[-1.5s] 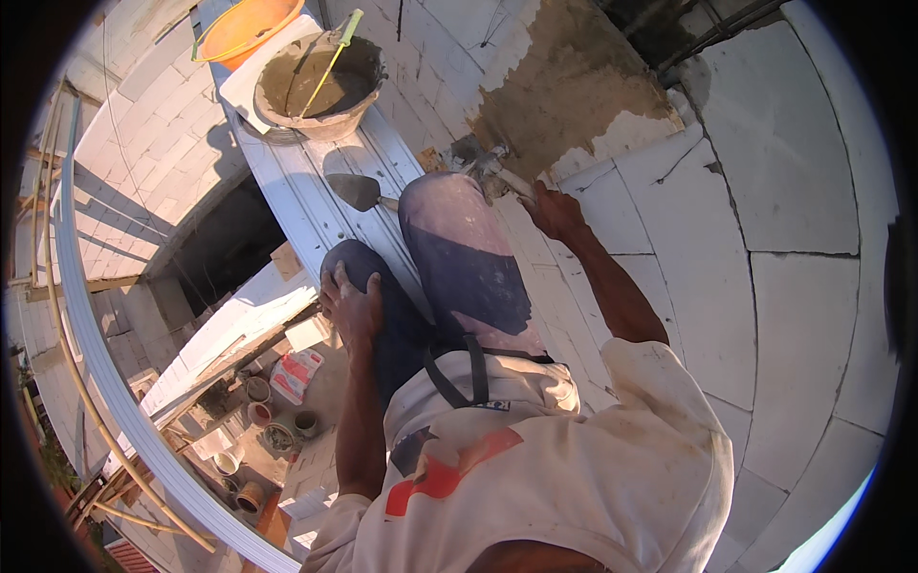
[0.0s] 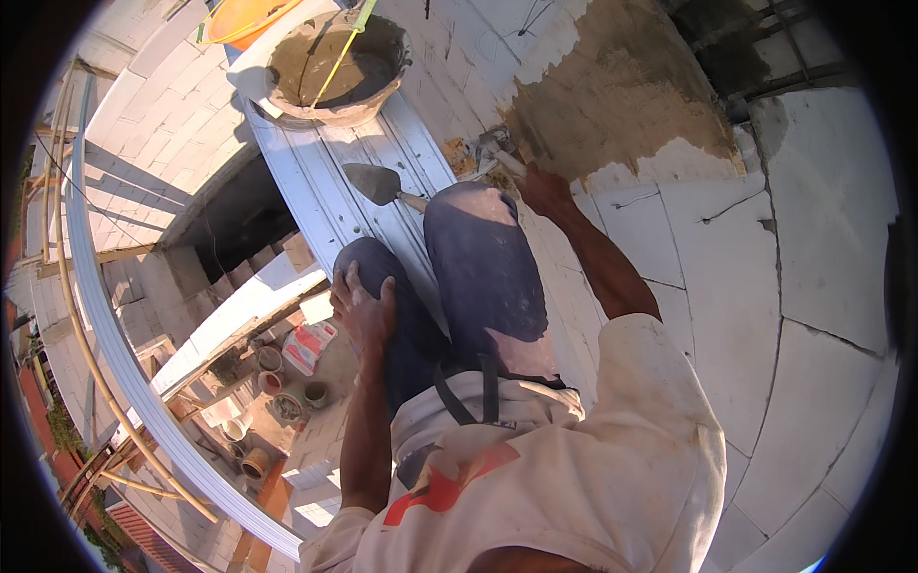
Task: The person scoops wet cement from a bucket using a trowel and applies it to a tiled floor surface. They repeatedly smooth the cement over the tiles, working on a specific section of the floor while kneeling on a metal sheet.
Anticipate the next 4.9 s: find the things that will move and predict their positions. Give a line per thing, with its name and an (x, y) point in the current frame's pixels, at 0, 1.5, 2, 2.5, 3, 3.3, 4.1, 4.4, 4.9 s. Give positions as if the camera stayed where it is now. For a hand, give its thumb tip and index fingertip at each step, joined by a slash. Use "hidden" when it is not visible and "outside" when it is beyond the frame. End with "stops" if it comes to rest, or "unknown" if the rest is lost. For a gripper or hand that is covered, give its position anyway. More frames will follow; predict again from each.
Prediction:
claw hammer with wooden handle: (508, 160) (499, 142) (504, 149) (512, 154) (526, 150) (528, 158) (362, 167) (353, 152) (368, 148)
right hand: (516, 174)/(533, 169) (507, 155)/(525, 150) (513, 160)/(534, 155) (524, 175)/(545, 170) (535, 172)/(557, 168) (537, 172)/(559, 171) (397, 174)/(390, 160) (367, 152)/(359, 145) (410, 224)/(413, 213)

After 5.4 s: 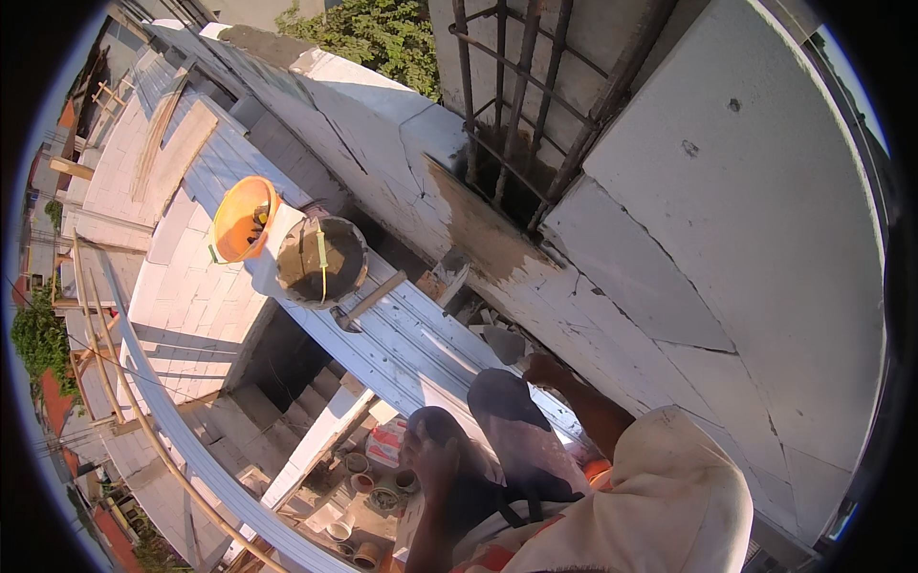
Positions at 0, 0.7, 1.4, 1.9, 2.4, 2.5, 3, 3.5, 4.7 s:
pointed steel trowel: (514, 351) (577, 440) (592, 425) (539, 408) (437, 425) (437, 422) (446, 526) (484, 531) (566, 538)
left hand: (452, 441)/(417, 423) (476, 541)/(457, 539) (519, 560)/(490, 538) (544, 555)/(537, 555) (577, 528)/(592, 502) (590, 518)/(602, 495) (603, 491)/(605, 466) (599, 456)/(585, 439) (644, 537)/(639, 537)
right hand: (528, 375)/(530, 370) (583, 474)/(584, 461) (603, 453)/(608, 436) (592, 425)/(585, 414) (485, 405)/(488, 394) (475, 393)/(475, 381) (452, 500)/(443, 491) (476, 517)/(466, 518) (579, 512)/(569, 505)

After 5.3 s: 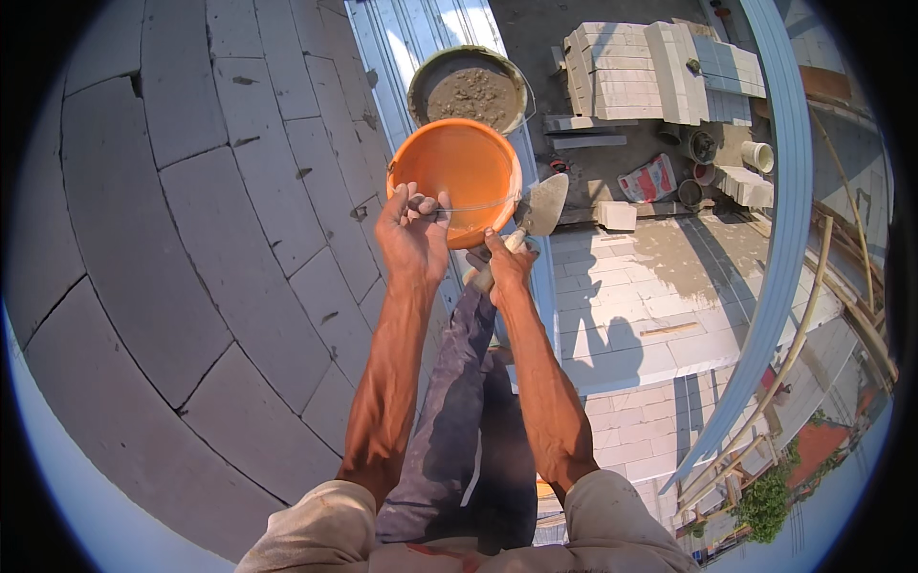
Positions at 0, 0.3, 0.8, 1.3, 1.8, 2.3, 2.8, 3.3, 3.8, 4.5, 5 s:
pointed steel trowel: (532, 218) (535, 213) (527, 216) (527, 216) (528, 242) (549, 77) (559, 171) (602, 389) (578, 457) (561, 433) (534, 420)
orange bucket with wire handle: (455, 182) (456, 181) (453, 184) (452, 188) (435, 210) (416, 265) (407, 253) (422, 179) (424, 153) (420, 127) (420, 127)
dark green bucket of wet cement: (468, 90) (468, 90) (468, 90) (468, 90) (468, 90) (469, 96) (500, 176) (585, 377) (556, 432) (540, 431) (519, 432)
left hand: (400, 187)/(413, 185) (403, 172)/(417, 175) (397, 191)/(411, 191) (396, 189)/(411, 187) (377, 236)/(392, 235) (385, 291)/(392, 286) (385, 284)/(384, 270) (408, 206)/(414, 189) (424, 183)/(414, 146) (479, 363)/(461, 314) (533, 390)/(526, 367)
right hand: (487, 231)/(501, 233) (488, 223)/(491, 224) (483, 227)/(488, 229) (485, 226)/(489, 228) (494, 275)/(503, 269) (510, 100)/(516, 103) (523, 207)/(522, 210) (566, 407)/(565, 406) (551, 464)/(543, 465) (536, 447)/(526, 434) (506, 429)/(507, 424)

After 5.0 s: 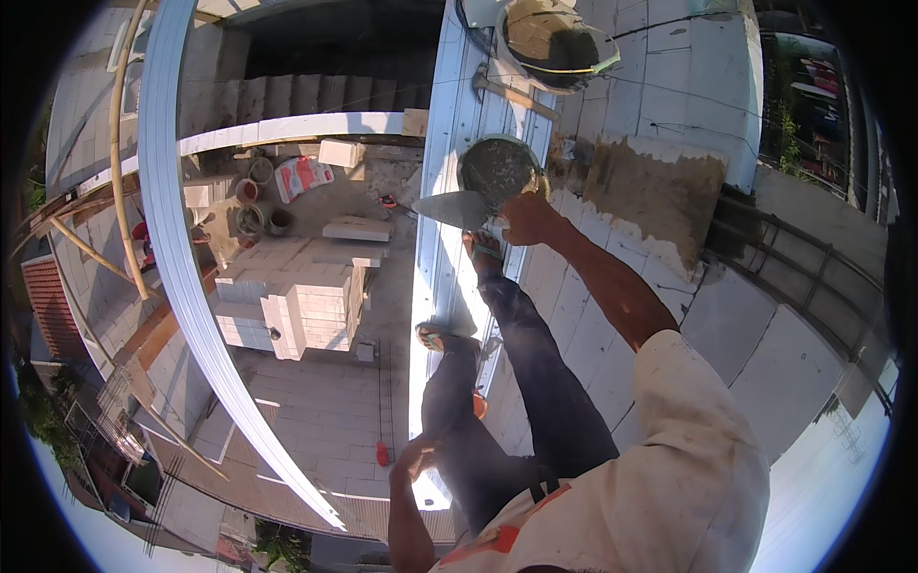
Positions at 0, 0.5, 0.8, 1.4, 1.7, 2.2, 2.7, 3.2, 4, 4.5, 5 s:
pointed steel trowel: (468, 213) (486, 129) (571, 172) (527, 161) (530, 159) (525, 131) (537, 140) (535, 164) (514, 173) (542, 148) (526, 161)
dark green bucket of wet cement: (501, 175) (513, 150) (513, 152) stops
left hand: (438, 443)/(441, 438) (420, 316)/(405, 300) (471, 225)/(450, 214) (475, 159)/(473, 163) (475, 155)/(473, 159) (475, 158)/(472, 162) (478, 158)/(474, 161) (480, 163)/(476, 166) (472, 159)/(468, 165) (470, 156)/(464, 157) (473, 154)/(467, 155)
right hand: (509, 234)/(507, 218) (520, 156)/(524, 141) (577, 209)/(589, 202) (535, 164)/(536, 163) (555, 179)/(556, 177) (534, 155)/(536, 154) (565, 151)/(569, 149) (533, 182)/(547, 184) (518, 174)/(510, 183) (562, 173)/(566, 169) (552, 172)/(555, 169)

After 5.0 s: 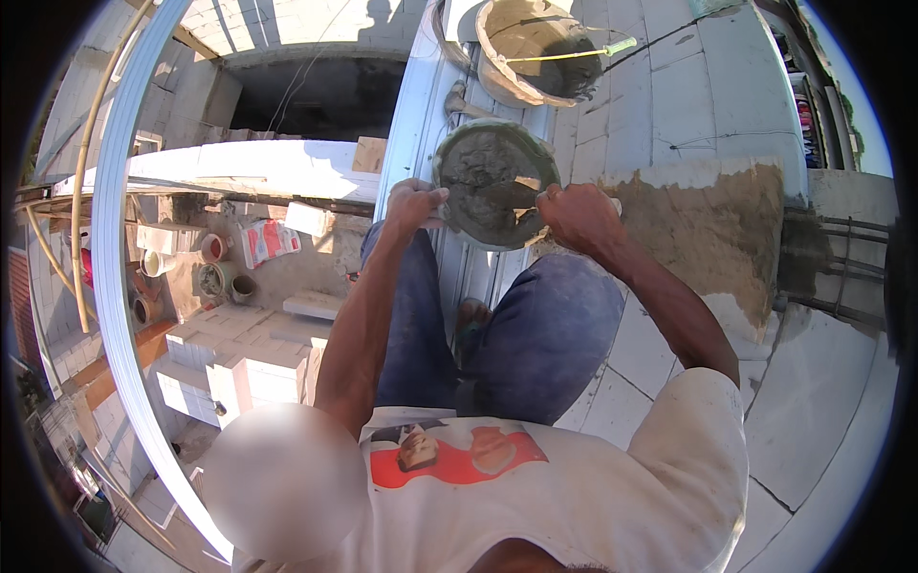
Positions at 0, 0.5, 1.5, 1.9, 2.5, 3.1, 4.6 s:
pointed steel trowel: (516, 196) (506, 161) (518, 182) (523, 204) (523, 202) (508, 198) (529, 202)
left hand: (444, 190)/(436, 194) (447, 190)/(439, 195) (443, 194)/(438, 200) (445, 196)/(439, 200) (449, 194)/(440, 197) (444, 190)/(438, 196) (457, 215)/(449, 200)
right hand: (555, 211)/(558, 207) (526, 183)/(529, 186) (540, 218)/(547, 208) (510, 232)/(524, 237) (548, 209)/(541, 222) (520, 229)/(524, 225) (547, 223)/(551, 219)

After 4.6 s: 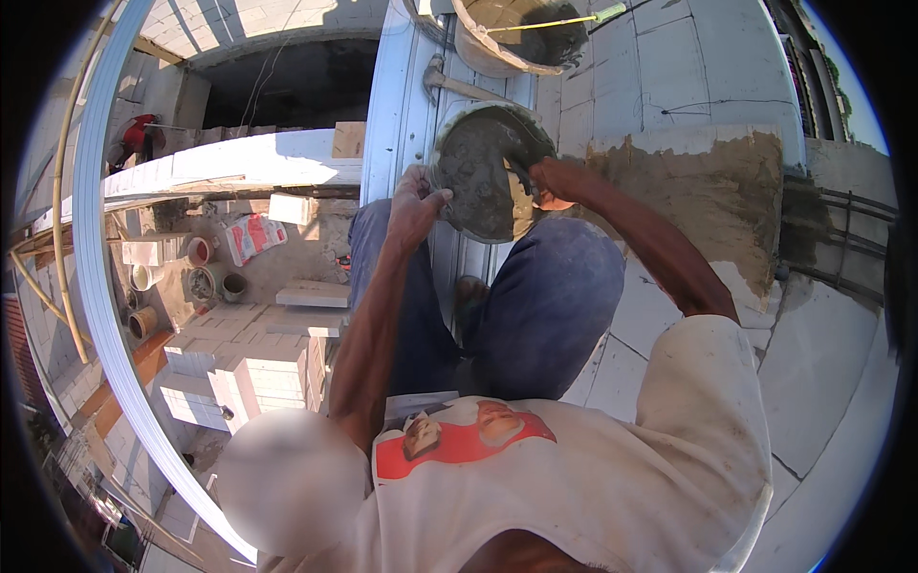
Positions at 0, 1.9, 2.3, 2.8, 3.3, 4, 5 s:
pointed steel trowel: (522, 173) (524, 200) (500, 200) (489, 178) (516, 161) (831, 286) (532, 174)
dark green bucket of wet cement: (491, 172) (516, 175) (515, 171) (497, 166) (504, 179) stops
left hand: (449, 193)/(439, 178) (465, 198)/(459, 181) (459, 196)/(452, 176) (438, 189)/(431, 179) (407, 237)/(391, 212) (419, 245)/(403, 218) (452, 175)/(456, 155)
right hand: (542, 193)/(545, 189) (523, 232)/(531, 217) (494, 225)/(502, 217) (496, 219)/(503, 210) (532, 216)/(541, 204) (838, 304)/(813, 285) (549, 187)/(552, 185)

